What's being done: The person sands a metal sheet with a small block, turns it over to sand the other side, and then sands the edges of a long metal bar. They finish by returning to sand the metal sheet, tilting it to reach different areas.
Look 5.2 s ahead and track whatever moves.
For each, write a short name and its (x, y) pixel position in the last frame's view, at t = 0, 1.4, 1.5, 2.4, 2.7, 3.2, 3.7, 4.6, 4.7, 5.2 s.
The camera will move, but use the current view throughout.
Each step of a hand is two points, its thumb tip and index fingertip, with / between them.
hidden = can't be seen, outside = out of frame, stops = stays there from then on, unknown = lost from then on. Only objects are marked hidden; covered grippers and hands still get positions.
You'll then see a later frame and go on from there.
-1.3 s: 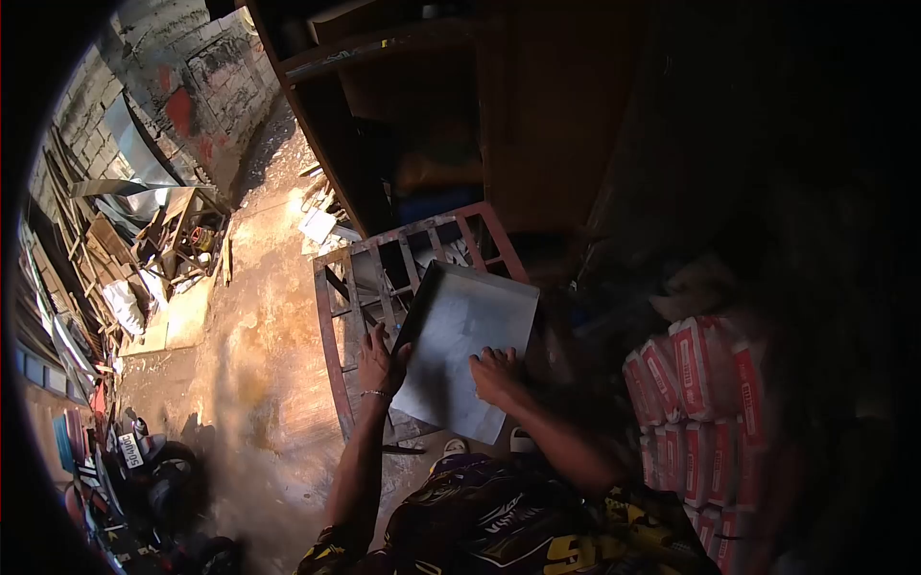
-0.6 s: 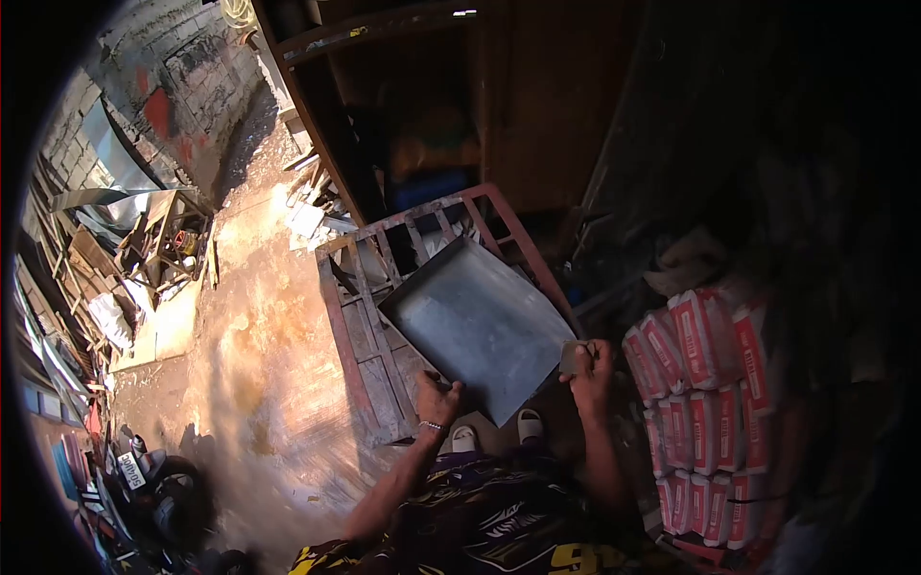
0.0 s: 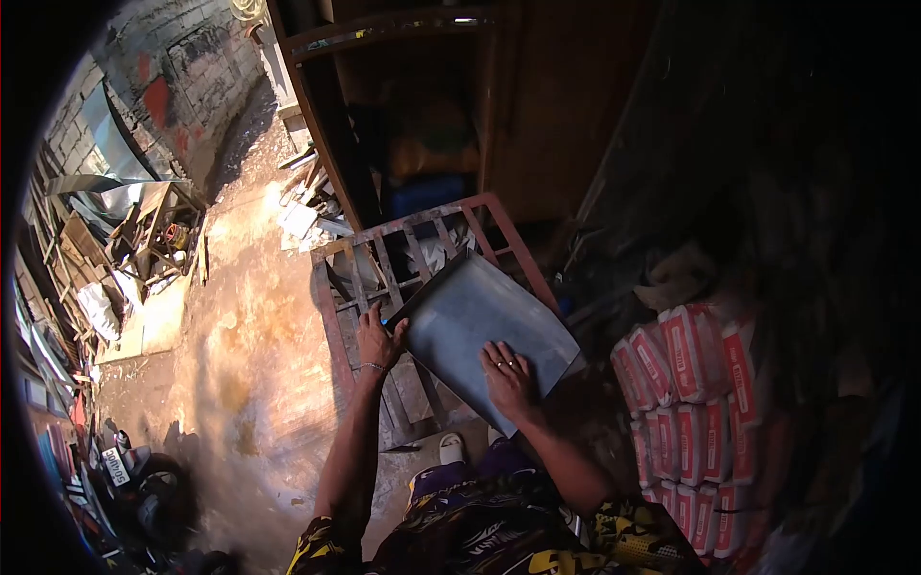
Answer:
small square sandpaper piece: hidden (537, 315) (522, 301) hidden hidden hidden hidden hidden hidden hidden
left hand: (402, 321)/(381, 304) (427, 376)/(417, 377) (433, 381)/(421, 385) (396, 332)/(398, 327) (397, 331)/(398, 328) (398, 327)/(399, 327) (394, 329)/(396, 327) (391, 329)/(395, 328) (390, 330)/(394, 329) (390, 340)/(394, 331)
right hand: (489, 372)/(484, 352) (546, 321)/(544, 307) (530, 305)/(528, 291) (454, 311)/(471, 280) (475, 278)/(501, 249) (471, 279)/(497, 250) (452, 307)/(468, 276) (423, 344)/(424, 315) (427, 362)/(419, 335) (435, 336)/(432, 312)

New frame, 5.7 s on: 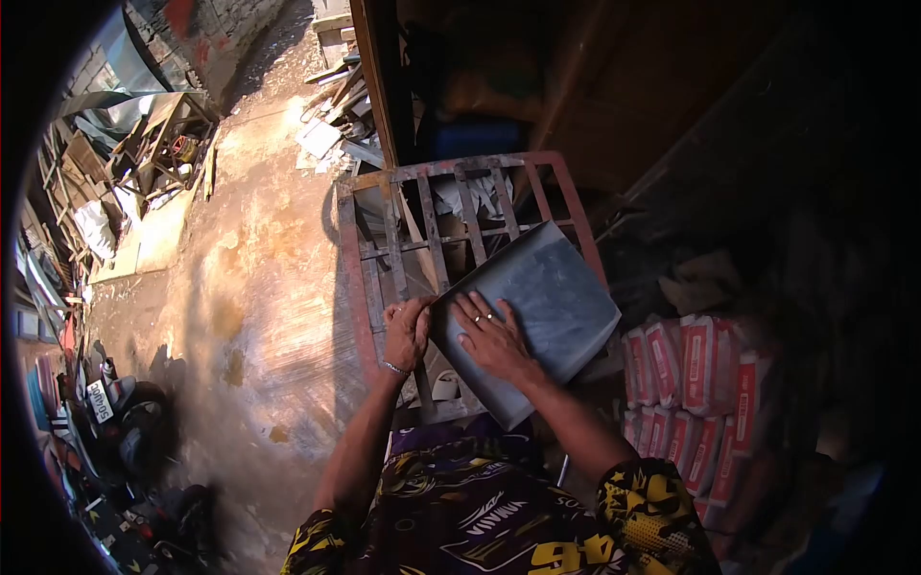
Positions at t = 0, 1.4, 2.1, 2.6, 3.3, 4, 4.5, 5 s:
right hand: (466, 335)/(462, 304) (522, 262)/(540, 232) (532, 257)/(550, 228) (526, 247)/(551, 219) (494, 300)/(516, 264) (512, 268)/(534, 239) (469, 311)/(487, 273) (471, 339)/(482, 295)

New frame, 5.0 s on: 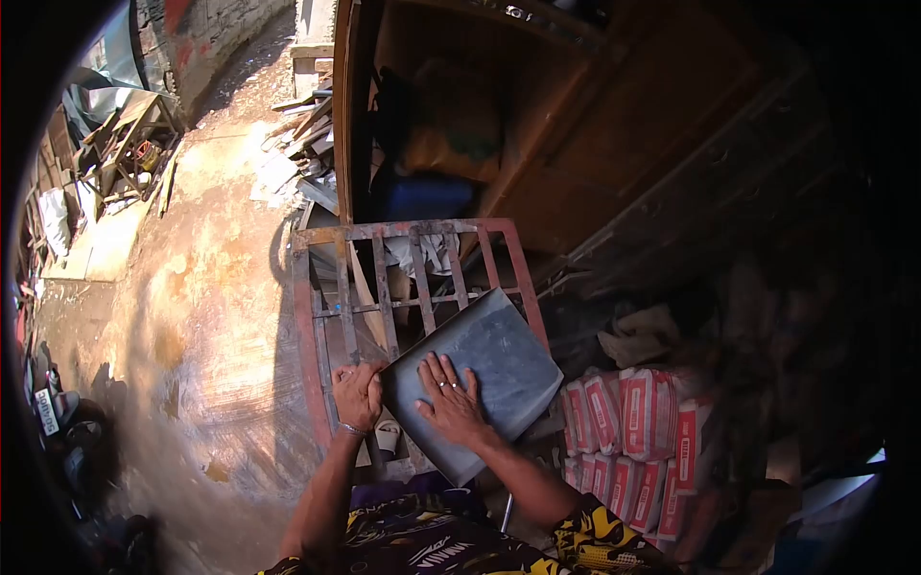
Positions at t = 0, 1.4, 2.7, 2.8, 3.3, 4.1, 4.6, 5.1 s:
left hand: (373, 375)/(383, 367) (375, 376)/(383, 366) (409, 366)/(395, 359) (408, 367)/(395, 360) (403, 431)/(388, 404) (391, 423)/(388, 411) stops
right hand: (418, 402)/(430, 361) (446, 368)/(452, 336) (517, 452)/(518, 464) (527, 449)/(534, 460) (432, 398)/(430, 362) (421, 396)/(416, 361) (423, 356)/(423, 322) (424, 399)/(411, 367)

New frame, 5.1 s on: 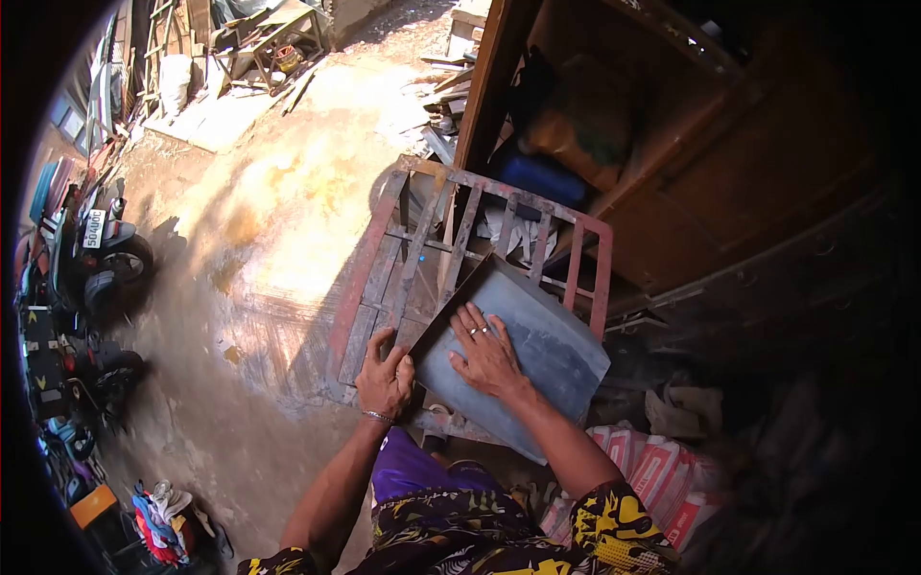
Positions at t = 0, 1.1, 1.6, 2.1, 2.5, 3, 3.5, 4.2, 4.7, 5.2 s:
right hand: (453, 353)/(455, 317) (469, 307)/(476, 286) (470, 299)/(472, 289) (448, 336)/(449, 325) (448, 328)/(451, 318) (468, 291)/(471, 277) (454, 359)/(437, 347) (469, 340)/(444, 326) (455, 372)/(427, 367) (447, 377)/(422, 371)

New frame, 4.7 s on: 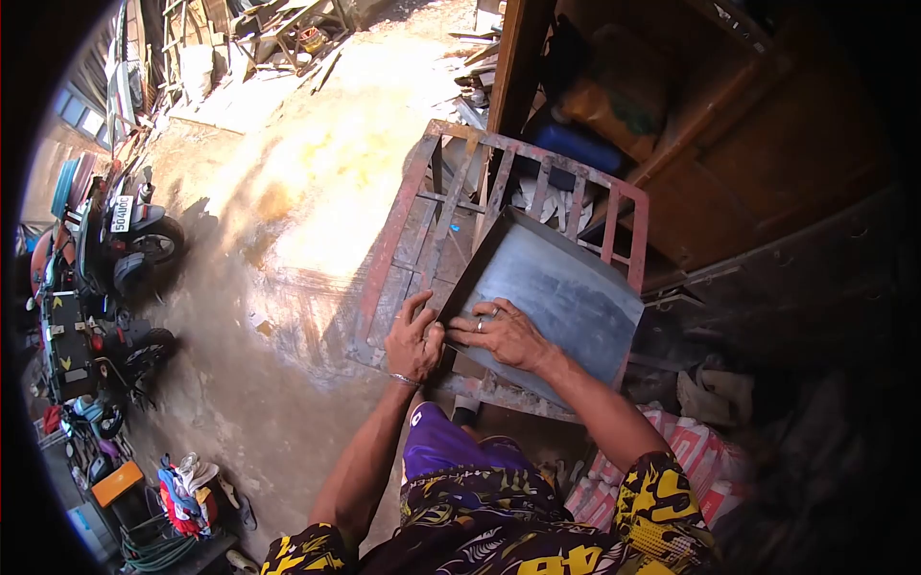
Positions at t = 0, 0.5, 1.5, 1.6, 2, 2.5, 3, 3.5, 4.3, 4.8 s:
gray sheet metal tray: (540, 306) (542, 307) (564, 321) (570, 326) (560, 342) stops
small square sandpaper piece: hidden hidden (528, 304) (528, 304) (528, 304) hidden hidden hidden hidden (528, 256)
left hand: (436, 328)/(436, 319) (435, 328)/(435, 319) (455, 298)/(460, 292) (474, 273)/(486, 266) (492, 280)/(475, 240) (496, 327)/(483, 284) (497, 324)/(485, 283) stops
right hand: (487, 334)/(457, 328) (478, 339)/(452, 331) (536, 410)/(530, 396) (516, 405)/(515, 390) (526, 344)/(538, 320) (498, 324)/(507, 290) (496, 299)/(502, 272) (522, 288)/(529, 257) (493, 277)/(500, 252) (505, 269)/(501, 250)

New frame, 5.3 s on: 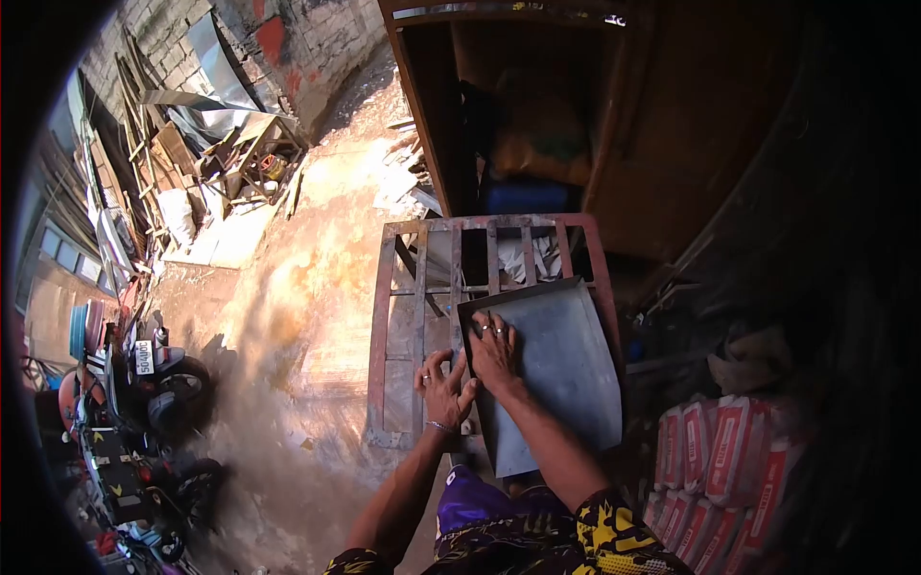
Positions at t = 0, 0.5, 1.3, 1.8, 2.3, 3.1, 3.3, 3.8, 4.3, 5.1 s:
right hand: (471, 342)/(470, 327) (486, 328)/(483, 314) (473, 331)/(489, 312) (497, 313)/(506, 311) (491, 309)/(496, 309) (475, 316)/(482, 314) (473, 313)/(480, 314) (484, 314)/(492, 314) (469, 311)/(477, 315) (485, 381)/(491, 379)

